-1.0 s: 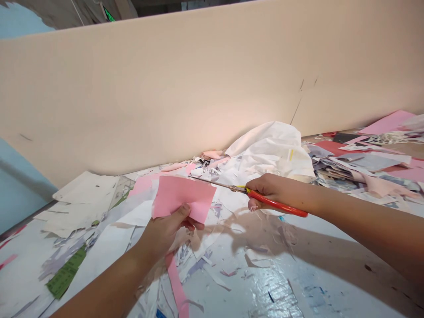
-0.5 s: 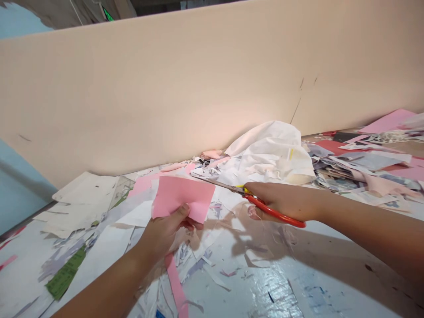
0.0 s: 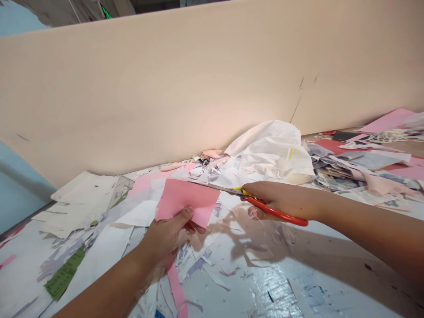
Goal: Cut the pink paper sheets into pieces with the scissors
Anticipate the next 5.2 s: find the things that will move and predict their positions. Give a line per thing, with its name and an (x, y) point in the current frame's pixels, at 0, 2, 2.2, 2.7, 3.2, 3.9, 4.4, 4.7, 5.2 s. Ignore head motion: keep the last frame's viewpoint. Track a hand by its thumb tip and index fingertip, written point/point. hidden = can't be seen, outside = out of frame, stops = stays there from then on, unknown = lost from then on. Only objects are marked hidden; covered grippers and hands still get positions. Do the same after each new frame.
red and yellow scissors: (244, 195) (238, 199) (239, 196) (256, 183) (256, 203) (250, 202) (250, 196) (244, 193) (238, 200)
pink paper square: (188, 201) hidden (207, 213) (214, 218) (223, 219) (181, 181) (159, 243) (154, 283) outside
thin white square piece: hidden hidden hidden hidden hidden (228, 223) (249, 250) (249, 239) (251, 242)
right hand: (246, 214)/(257, 208) (235, 213)/(244, 208) (236, 206)/(242, 206) (243, 192)/(249, 202) (231, 223)/(244, 220) (232, 217)/(243, 212) (255, 218)/(253, 213) (260, 200)/(252, 199) (252, 206)/(251, 205)

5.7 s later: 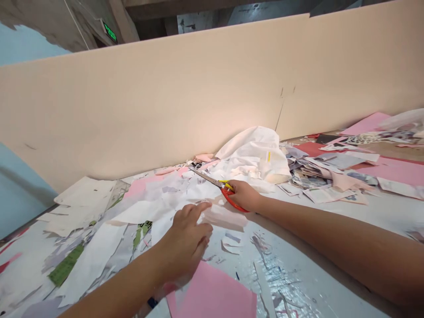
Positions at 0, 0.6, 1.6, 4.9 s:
red and yellow scissors: (224, 186) (223, 186) (205, 204) (186, 192)
thin white square piece: (222, 216) (195, 204) hidden hidden
left hand: (202, 237)/(210, 243) (185, 217)/(197, 206) (200, 230)/(203, 239) (104, 255)/(117, 247)
right hand: (228, 197)/(227, 194) (227, 198)/(226, 194) (207, 234)/(204, 216) (182, 217)/(188, 205)

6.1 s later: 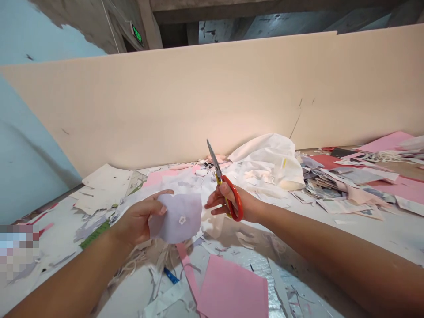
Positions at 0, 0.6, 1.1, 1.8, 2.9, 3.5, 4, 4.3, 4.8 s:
red and yellow scissors: (221, 180) (224, 183) (213, 193) (220, 189) (220, 192) (220, 195) stops
lilac flower-print piece: (178, 217) (198, 213) (184, 250) (196, 223) (183, 215) stops
left hand: (169, 211)/(173, 200) (185, 202)/(186, 201) (196, 220)/(195, 209) (197, 212)/(198, 207) (183, 200)/(184, 201) (185, 202)/(186, 203) (184, 203)/(186, 203) (184, 203)/(186, 203) (185, 202)/(190, 202)
right hand: (220, 182)/(218, 195) (211, 207)/(220, 198) (205, 232)/(215, 210) (202, 214)/(215, 204) (222, 216)/(226, 192) (220, 215)/(227, 196) (219, 213)/(230, 200) (220, 213)/(229, 202) (220, 213)/(236, 204)

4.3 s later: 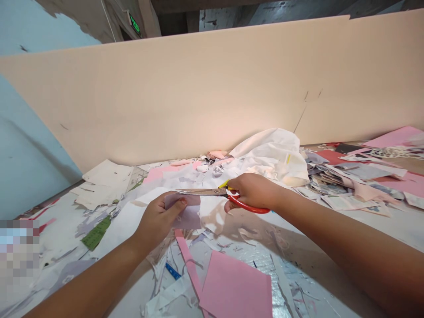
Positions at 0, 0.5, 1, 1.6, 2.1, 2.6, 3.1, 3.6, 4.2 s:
lilac flower-print piece: (187, 212) (186, 212) (185, 212) (197, 233) (196, 244) (182, 222) stops
left hand: (186, 198)/(188, 198) (187, 198)/(192, 198) (185, 198)/(187, 198) (201, 209)/(201, 213) (204, 213)/(205, 217) (183, 196)/(182, 198) (183, 199)/(185, 198) (182, 198)/(183, 200) (182, 200)/(185, 197)
right hand: (223, 209)/(232, 198) (223, 210)/(239, 200) (222, 214)/(228, 195) (207, 210)/(215, 204) (210, 213)/(216, 205) (216, 219)/(226, 199) (217, 223)/(226, 203) (216, 216)/(230, 206) (217, 218)/(231, 207)

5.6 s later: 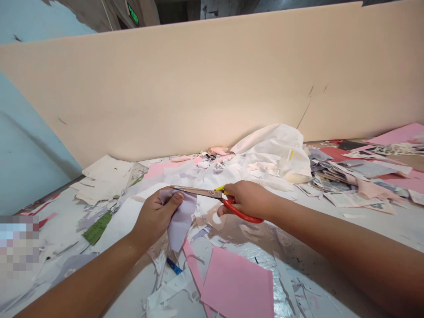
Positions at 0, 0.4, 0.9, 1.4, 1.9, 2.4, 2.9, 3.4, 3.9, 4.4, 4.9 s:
lilac flower-print piece: (181, 219) (181, 220) (181, 220) (181, 223) (180, 224) (179, 225) (179, 225) (180, 225) (190, 214) (197, 223) (183, 231)
left hand: (183, 193)/(183, 201) (183, 193)/(185, 194) (185, 194)/(187, 191) (185, 196)/(187, 196) (185, 197)/(185, 200) (186, 198)/(185, 201) (186, 197)/(186, 201) (186, 197)/(186, 201) (191, 206)/(191, 191) (196, 215)/(199, 202) (186, 201)/(186, 194)
right hand: (218, 212)/(233, 204) (218, 214)/(230, 199) (217, 213)/(229, 203) (218, 213)/(232, 204) (222, 210)/(233, 205) (220, 213)/(233, 206) (217, 216)/(231, 209) (218, 209)/(231, 206) (222, 198)/(232, 194) (223, 201)/(233, 198) (228, 197)/(233, 197)

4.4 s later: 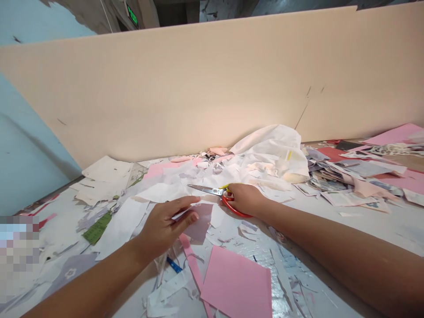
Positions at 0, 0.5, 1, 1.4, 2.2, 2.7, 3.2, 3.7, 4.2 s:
red and yellow scissors: (222, 193) (224, 189) (228, 181) (233, 183) stops
pink paper square: (237, 282) (237, 282) (237, 282) (237, 282) (250, 269) (259, 288) (228, 251) stops
lilac flower-print piece: (197, 222) (183, 230) (177, 229) (177, 229) (177, 229) (177, 229) hidden hidden hidden
small white bottle with yellow label: (288, 156) (288, 156) (288, 156) (288, 156) (292, 140) (295, 127) (289, 137) (287, 137) (306, 132)
large crumpled white sheet: (269, 153) (269, 153) (269, 153) (269, 153) (267, 155) (266, 158) (267, 158) (279, 148) (281, 148)
left hand: (196, 214)/(199, 202) (186, 200)/(186, 194) (193, 214)/(197, 205) (193, 220)/(201, 209) (235, 286)/(242, 270) (231, 292)/(240, 274) (210, 231)/(221, 224) (266, 180)/(267, 173) (281, 182)/(276, 181)
right hand: (223, 200)/(232, 198) (227, 197)/(232, 197) (232, 191)/(237, 188) (247, 165)/(251, 155) (281, 139)/(294, 128) (288, 125)/(299, 111) (285, 133)/(288, 126) (282, 133)/(284, 128) (302, 124)/(309, 121)

